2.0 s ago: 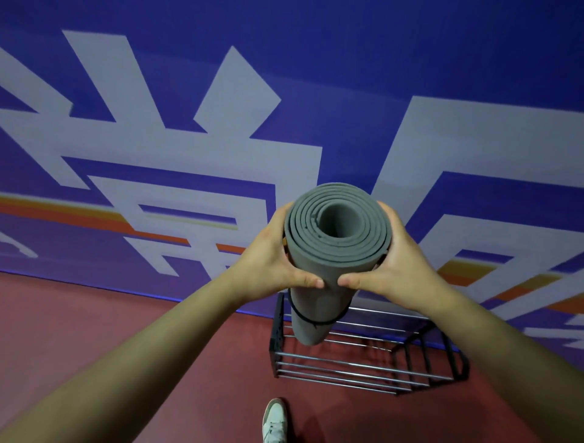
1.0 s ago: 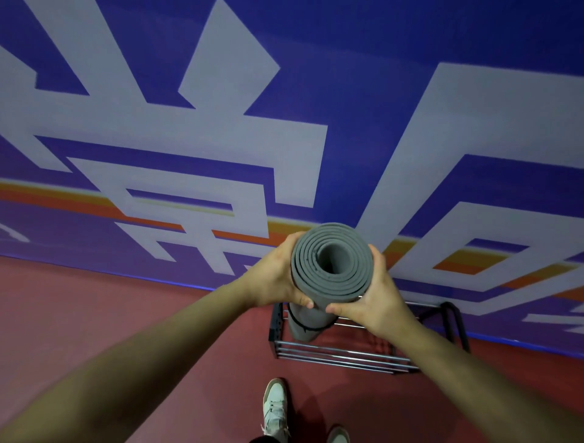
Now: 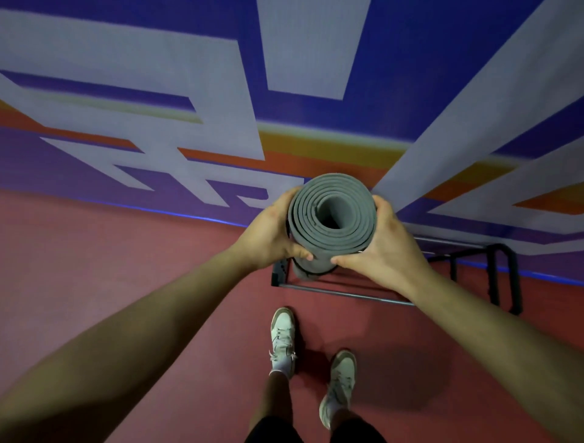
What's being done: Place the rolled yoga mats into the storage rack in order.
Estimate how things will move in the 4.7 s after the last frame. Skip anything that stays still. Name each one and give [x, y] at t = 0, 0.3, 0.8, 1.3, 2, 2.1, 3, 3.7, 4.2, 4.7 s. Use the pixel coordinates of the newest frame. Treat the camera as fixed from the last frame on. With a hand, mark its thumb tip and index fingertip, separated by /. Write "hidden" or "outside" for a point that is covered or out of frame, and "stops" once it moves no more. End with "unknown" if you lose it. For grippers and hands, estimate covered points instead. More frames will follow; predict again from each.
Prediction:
gray rolled yoga mat: [328, 227] [330, 242] [315, 238] [314, 245] [302, 249] stops
left hand: [319, 263]/[308, 190] [312, 279]/[310, 213] [302, 268]/[292, 219] [304, 275]/[293, 231] [304, 296]/[280, 233] [309, 299]/[284, 234] outside outside unknown
right hand: [328, 262]/[360, 199] [327, 280]/[353, 221] [313, 269]/[337, 227] [315, 276]/[336, 233] [333, 288]/[346, 225] [346, 297]/[355, 227] outside outside unknown

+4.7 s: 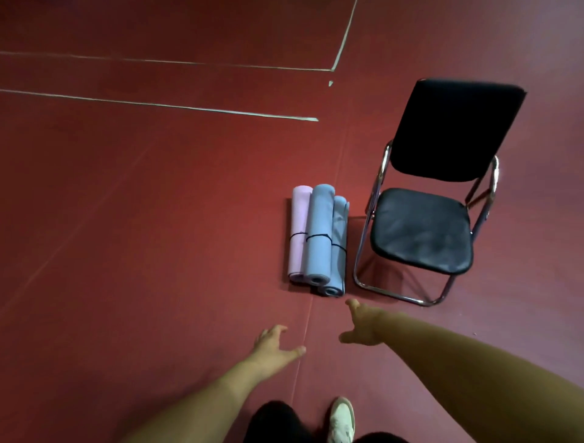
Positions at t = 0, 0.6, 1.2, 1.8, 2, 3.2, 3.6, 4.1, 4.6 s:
light blue rolled yoga mat: [319, 235] [319, 235] [320, 230] [306, 175] [289, 154] hidden hidden hidden hidden
left hand: [304, 348]/[286, 332] [301, 237]/[293, 238] [317, 257]/[310, 266] [307, 172]/[295, 161] [295, 166]/[272, 130] unknown
right hand: [336, 335]/[350, 295] [331, 233]/[345, 226] [320, 269]/[332, 257] [316, 179]/[314, 155] [298, 153]/[289, 129] unknown

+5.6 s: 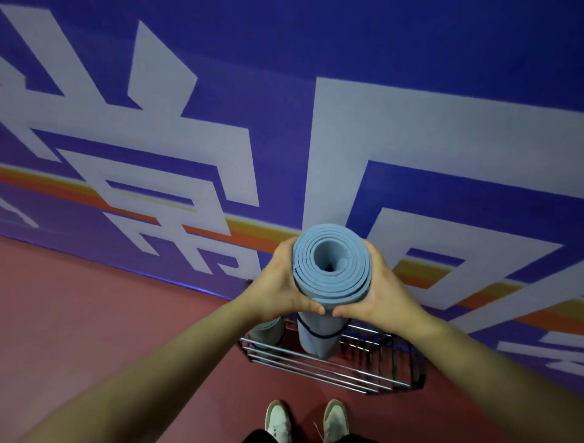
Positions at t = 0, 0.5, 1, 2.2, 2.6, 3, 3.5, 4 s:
light blue rolled yoga mat: [328, 290] [317, 298] [308, 327] [300, 323] [300, 323] [300, 323] hidden hidden
left hand: [331, 313]/[312, 239] [312, 324]/[298, 261] [300, 344]/[290, 299] [332, 371]/[319, 315] [351, 390]/[350, 333] outside unknown
right hand: [326, 316]/[346, 235] [320, 323]/[335, 272] [304, 349]/[321, 309] [348, 366]/[351, 306] unknown

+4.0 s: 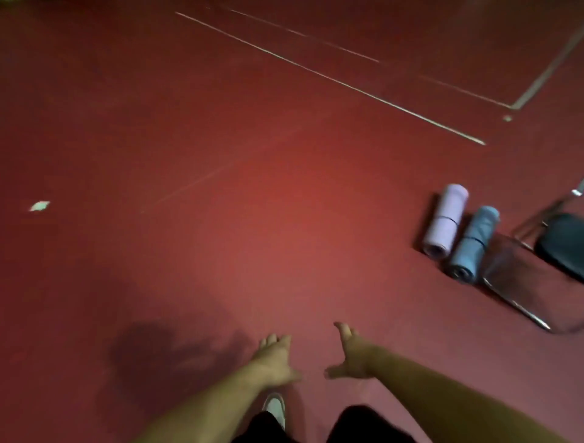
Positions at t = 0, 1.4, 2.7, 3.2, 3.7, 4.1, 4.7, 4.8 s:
lilac rolled yoga mat: [445, 221] [445, 221] [457, 210] [471, 167] [472, 132] [441, 128] [414, 282] [409, 329]
left hand: [307, 375]/[285, 336] [461, 176]/[448, 176] [450, 217]/[440, 218] [469, 169]/[465, 158] [481, 139]/[471, 117] [474, 127]/[451, 107] [448, 287]/[408, 283] [439, 332]/[397, 346]
right hand: [323, 375]/[337, 318] [498, 183]/[518, 187] [457, 218]/[469, 221] [481, 169]/[484, 160] [492, 127]/[489, 113] [480, 125]/[455, 99] [444, 272]/[401, 251] [447, 313]/[380, 299]

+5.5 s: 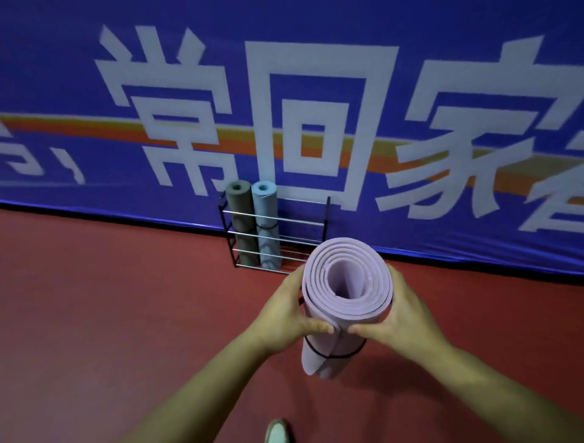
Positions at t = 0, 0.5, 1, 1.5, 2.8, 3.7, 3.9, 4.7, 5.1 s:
lilac rolled yoga mat: [341, 309] [299, 166] [297, 110] [282, 119] [291, 144] [286, 192] [284, 190] [296, 185] [293, 189]
left hand: [334, 330]/[322, 260] [295, 174]/[291, 138] [292, 114]/[285, 91] [278, 130]/[275, 111] [285, 156]/[287, 137] [282, 204]/[278, 183] [288, 208]/[289, 183] [298, 198]/[291, 180] [297, 196]/[291, 177]
right hand: [349, 336]/[369, 262] [302, 174]/[324, 139] [298, 115]/[313, 87] [282, 121]/[294, 103] [290, 150]/[301, 140] [285, 203]/[294, 192] [284, 200]/[294, 193] [301, 189]/[313, 181] [297, 192]/[300, 177]

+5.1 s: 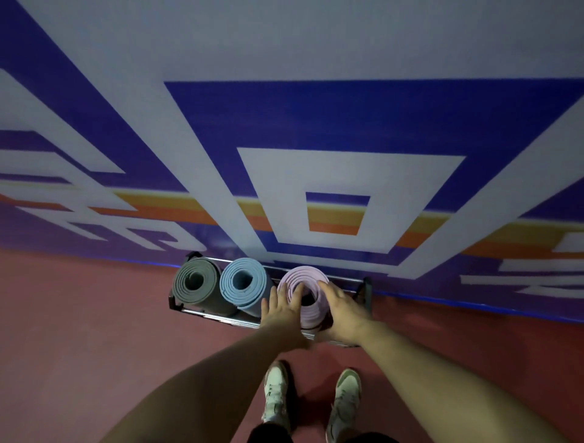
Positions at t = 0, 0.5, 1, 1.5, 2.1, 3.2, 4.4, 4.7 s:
left hand: [313, 345]/[298, 280] [286, 374]/[298, 296] outside outside unknown
right hand: [313, 340]/[316, 278] [299, 355]/[337, 300] outside unknown

